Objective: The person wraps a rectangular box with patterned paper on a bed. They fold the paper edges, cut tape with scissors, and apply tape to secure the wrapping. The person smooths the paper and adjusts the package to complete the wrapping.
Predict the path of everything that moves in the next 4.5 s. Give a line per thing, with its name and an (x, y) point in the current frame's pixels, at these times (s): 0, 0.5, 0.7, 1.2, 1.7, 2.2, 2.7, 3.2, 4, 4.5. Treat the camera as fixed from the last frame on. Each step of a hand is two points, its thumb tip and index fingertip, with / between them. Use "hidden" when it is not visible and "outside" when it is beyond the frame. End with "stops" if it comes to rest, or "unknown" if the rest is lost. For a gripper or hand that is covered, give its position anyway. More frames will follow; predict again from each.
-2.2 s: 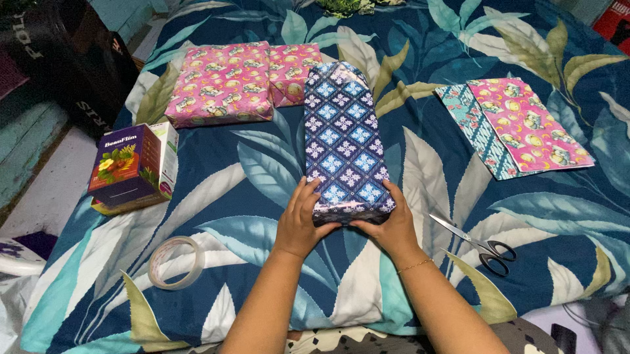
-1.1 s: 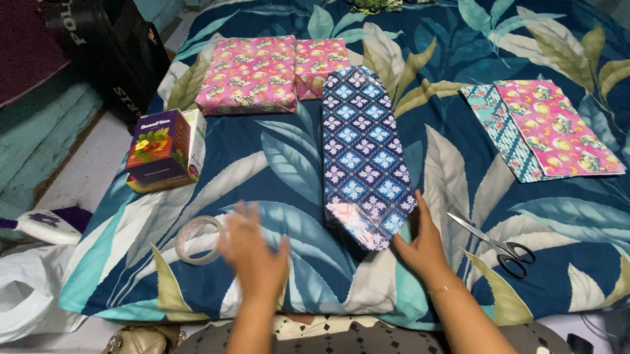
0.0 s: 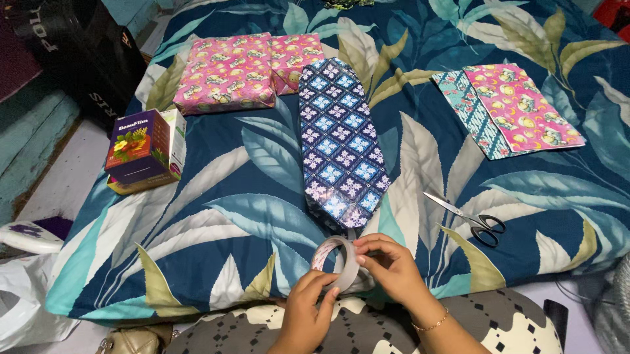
roll of clear tape: (334, 264) (342, 273) (345, 277) (364, 312) (348, 307) (341, 303) (345, 304) (347, 308) (246, 259) (236, 255)
black-handled scissors: (471, 219) (471, 219) (471, 219) (471, 219) (469, 217) (435, 273) (411, 279) (405, 279) (456, 229) (457, 226)
left hand: (336, 290)/(334, 279) (350, 299)/(346, 241) (357, 293)/(347, 249) (368, 309)/(365, 265) (346, 297)/(349, 259) (341, 293)/(346, 257) (347, 301)/(349, 259) (351, 303)/(352, 254) (273, 256)/(248, 206) (344, 286)/(348, 245)
right hand: (359, 260)/(358, 254) (359, 256)/(361, 258) (369, 258)/(370, 253) (372, 263)/(380, 240) (489, 224)/(484, 206) (458, 290)/(437, 268) (432, 301)/(409, 279) (427, 293)/(406, 277) (467, 249)/(472, 241) (374, 259)/(362, 253)

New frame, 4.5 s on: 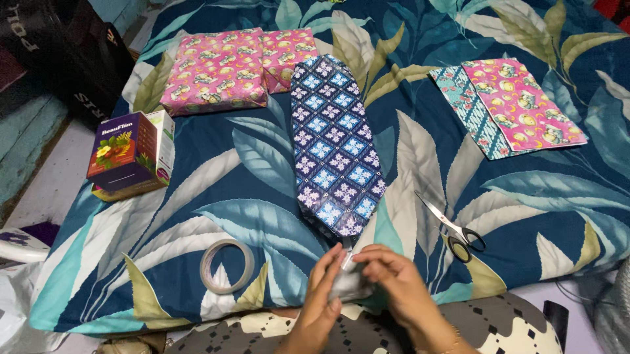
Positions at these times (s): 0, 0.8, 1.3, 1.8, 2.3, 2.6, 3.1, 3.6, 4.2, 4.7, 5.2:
box wrapped in blue patterned paper: (335, 148) (335, 148) (336, 152) (359, 169) (339, 116) (340, 110) (330, 128) (327, 137) (323, 128) (328, 130) (343, 133)
left hand: (338, 296)/(342, 253) (322, 262)/(325, 244) (316, 233)/(288, 183) (341, 224)/(290, 172) (313, 174)/(257, 127) (335, 180)/(235, 111) (333, 183)/(295, 129) (344, 206)/(343, 143) (345, 198)/(342, 149) (350, 193)/(341, 137) (372, 198)/(366, 140)
right hand: (369, 266)/(357, 260) (372, 254)/(373, 242) (365, 226)/(409, 172) (398, 179)/(486, 123) (403, 120)/(510, 44) (399, 127)/(525, 51) (369, 132)/(418, 43) (363, 145)/(422, 49) (354, 179)/(392, 59) (354, 173)/(415, 45) (385, 142)/(399, 137)

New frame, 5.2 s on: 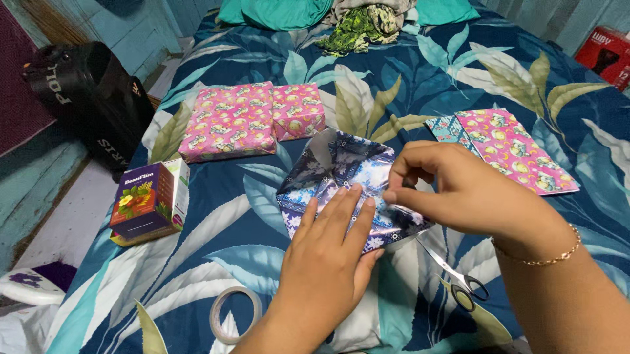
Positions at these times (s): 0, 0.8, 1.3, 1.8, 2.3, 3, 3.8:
box wrapped in blue patterned paper: (349, 195) (359, 199) (364, 201) (365, 201) (368, 202) (362, 201) (354, 192)
left hand: (377, 255)/(371, 201) (392, 260)/(379, 213) (398, 263)/(396, 216) (399, 262)/(401, 212) (400, 267)/(396, 210) (396, 265)/(392, 220) (390, 259)/(382, 203)
right hand: (389, 203)/(401, 197) (390, 214)/(404, 201) (404, 232)/(415, 203) (419, 257)/(419, 179) (420, 206)/(427, 203) (410, 198)/(421, 202) (419, 208)/(420, 201)

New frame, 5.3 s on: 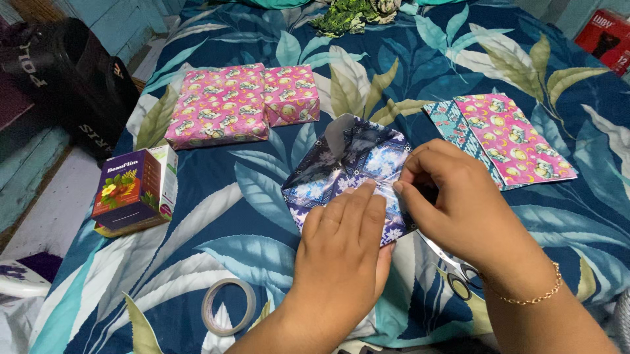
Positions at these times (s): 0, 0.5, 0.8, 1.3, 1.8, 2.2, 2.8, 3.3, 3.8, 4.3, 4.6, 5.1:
box wrapped in blue patterned paper: (350, 185) (351, 186) (353, 185) (351, 184) (356, 191) (361, 206) (352, 208) (344, 189) (341, 185) stops
roll of clear tape: (228, 307) (228, 307) (228, 307) (228, 307) (228, 307) (228, 307) (228, 307) (228, 307) (298, 317) (314, 331) (317, 343) outside
left hand: (390, 249)/(380, 192) (386, 254)/(392, 197) (386, 254)/(390, 197) (384, 251)/(378, 187) (398, 266)/(369, 184) (361, 262)/(255, 204) (334, 267)/(302, 203) (276, 318)/(222, 260) (324, 346)/(281, 269) outside/(311, 281) outside/(337, 301) outside/(342, 307)
right hand: (399, 187)/(408, 182) (405, 186)/(413, 183) (405, 187)/(411, 183) (397, 186)/(414, 169) (386, 196)/(400, 126) (391, 159)/(397, 141) (377, 244)/(397, 200) (375, 248)/(384, 209) (349, 324)/(342, 286) (352, 320)/(342, 305) (348, 316)/(351, 311) (358, 314)/(359, 294)

